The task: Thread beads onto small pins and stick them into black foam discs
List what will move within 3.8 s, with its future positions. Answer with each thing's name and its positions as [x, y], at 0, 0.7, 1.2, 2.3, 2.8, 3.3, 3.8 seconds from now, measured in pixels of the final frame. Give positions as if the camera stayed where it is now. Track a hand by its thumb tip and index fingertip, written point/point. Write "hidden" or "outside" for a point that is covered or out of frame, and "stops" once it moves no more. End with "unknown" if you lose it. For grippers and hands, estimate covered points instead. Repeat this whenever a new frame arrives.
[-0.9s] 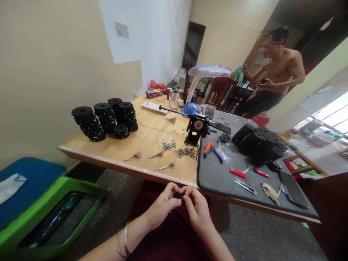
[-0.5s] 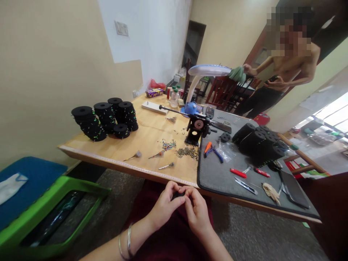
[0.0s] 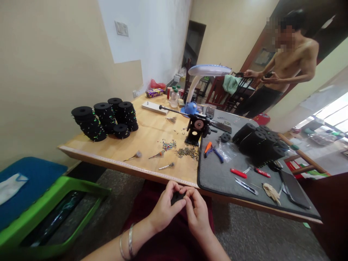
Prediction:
black foam disc: [177, 197] [179, 196] [171, 191] [173, 219] stops
left hand: [183, 199]/[179, 194] [181, 201]/[180, 194] [176, 198]/[173, 185] [175, 230]/[174, 222] [175, 231]/[174, 222] [175, 231]/[174, 222] [178, 227]/[173, 219]
right hand: [186, 197]/[184, 200] [189, 192]/[186, 195] [185, 188]/[183, 189] [183, 223]/[184, 226] [183, 222]/[184, 226] [183, 220]/[183, 226] [186, 215]/[185, 218]

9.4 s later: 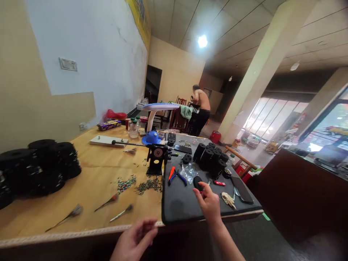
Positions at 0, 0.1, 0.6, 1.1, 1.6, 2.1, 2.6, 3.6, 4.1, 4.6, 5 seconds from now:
black foam disc: [198, 183] [186, 194] [179, 206] [187, 201] stops
pin bundle with orange band: [110, 201] [110, 201] [110, 201] [110, 201] [110, 201] [110, 201] [112, 196] outside outside stops
left hand: [160, 224]/[161, 215] [165, 213]/[164, 203] [169, 201]/[168, 207] [116, 228]/[116, 233] [127, 249]/[129, 257] [117, 226]/[118, 232] [107, 202]/[113, 193] outside outside [134, 260]/outside outside
right hand: [196, 188]/[198, 184] [184, 202]/[186, 195] [175, 213]/[178, 207] [186, 203]/[189, 203] [127, 256]/[123, 239] [138, 249]/[142, 259] [147, 242]/[149, 249] outside [136, 259]/outside outside outside

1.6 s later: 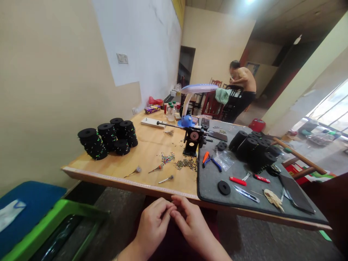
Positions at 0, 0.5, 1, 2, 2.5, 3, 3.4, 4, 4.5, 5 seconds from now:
pin bundle with orange band: [157, 169] [157, 169] [159, 165] [174, 221] [171, 218] [170, 216] [170, 217] [172, 220] [172, 220] [168, 212]
left hand: [173, 208]/[175, 214] [165, 188]/[166, 193] [156, 169]/[159, 163] [180, 225]/[174, 227] [180, 219]/[176, 222] [177, 217]/[174, 221] [178, 218]/[175, 223] [179, 222]/[178, 227] [181, 225]/[180, 230] [177, 210]/[177, 214]
right hand: [174, 212]/[171, 199] [181, 211]/[184, 219] [188, 209]/[189, 214] [177, 217]/[180, 226] [180, 217]/[181, 226] [176, 220]/[179, 231] [176, 219]/[179, 231] [179, 216]/[181, 224] [184, 214]/[185, 220] [182, 228]/[184, 233]

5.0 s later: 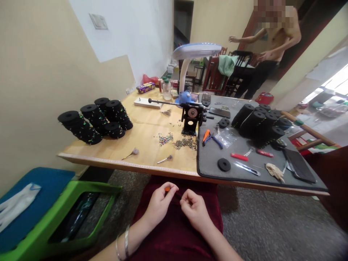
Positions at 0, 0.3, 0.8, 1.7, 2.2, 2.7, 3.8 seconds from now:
pin bundle with orange band: [167, 189] [158, 183] [167, 194] [166, 190] [168, 187] hidden [155, 155]
pin bundle with white band: [166, 159] [166, 159] [166, 159] [166, 159] [166, 159] [166, 159] [178, 196]
left hand: [176, 187]/[177, 190] [166, 180]/[168, 183] [180, 194]/[179, 200] [182, 188]/[178, 195] [178, 186]/[179, 191] [159, 154]/[161, 148] [183, 194]/[176, 196]
right hand: [182, 201]/[185, 206] [188, 199]/[190, 204] [189, 196]/[189, 202] [185, 201]/[182, 199] [176, 191]/[177, 194] [187, 183]/[190, 189] [181, 188]/[184, 195]

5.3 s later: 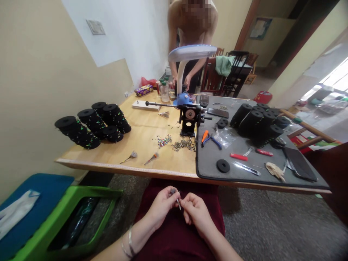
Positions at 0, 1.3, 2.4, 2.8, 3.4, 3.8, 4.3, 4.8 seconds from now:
pin bundle with white band: [176, 197] [178, 201] [164, 190] [170, 190] [170, 187] hidden hidden hidden
left hand: [181, 193]/[178, 196] [183, 203]/[182, 202] [173, 189]/[173, 189] [184, 188]/[182, 193] [180, 185]/[181, 191] [173, 166]/[173, 169] [173, 152]/[175, 152] [177, 150]/[178, 151]
right hand: [181, 198]/[184, 207] [187, 192]/[190, 198] [191, 193]/[194, 200] [187, 196]/[188, 205] [179, 188]/[179, 187] [185, 186]/[190, 192] [189, 187]/[190, 192] [192, 189]/[193, 194]

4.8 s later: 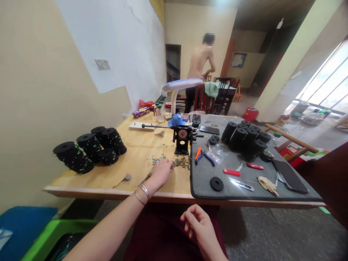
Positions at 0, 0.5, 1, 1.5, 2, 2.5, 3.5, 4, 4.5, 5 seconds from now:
left hand: [172, 169]/[172, 170] [173, 172]/[173, 173] [171, 174]/[172, 175] [172, 180]/[175, 183] [168, 183]/[171, 186] [177, 217]/[174, 223] [176, 215]/[173, 223] [176, 216]/[172, 223] [174, 218]/[175, 223] [174, 214]/[173, 220]
right hand: [185, 211]/[187, 217] [186, 211]/[187, 218] [184, 213]/[186, 219] [185, 212]/[186, 219] [185, 211]/[186, 218] [178, 220]/[181, 229] [173, 220]/[178, 229] [173, 219]/[178, 229] [175, 217]/[177, 226] [177, 223]/[175, 229]

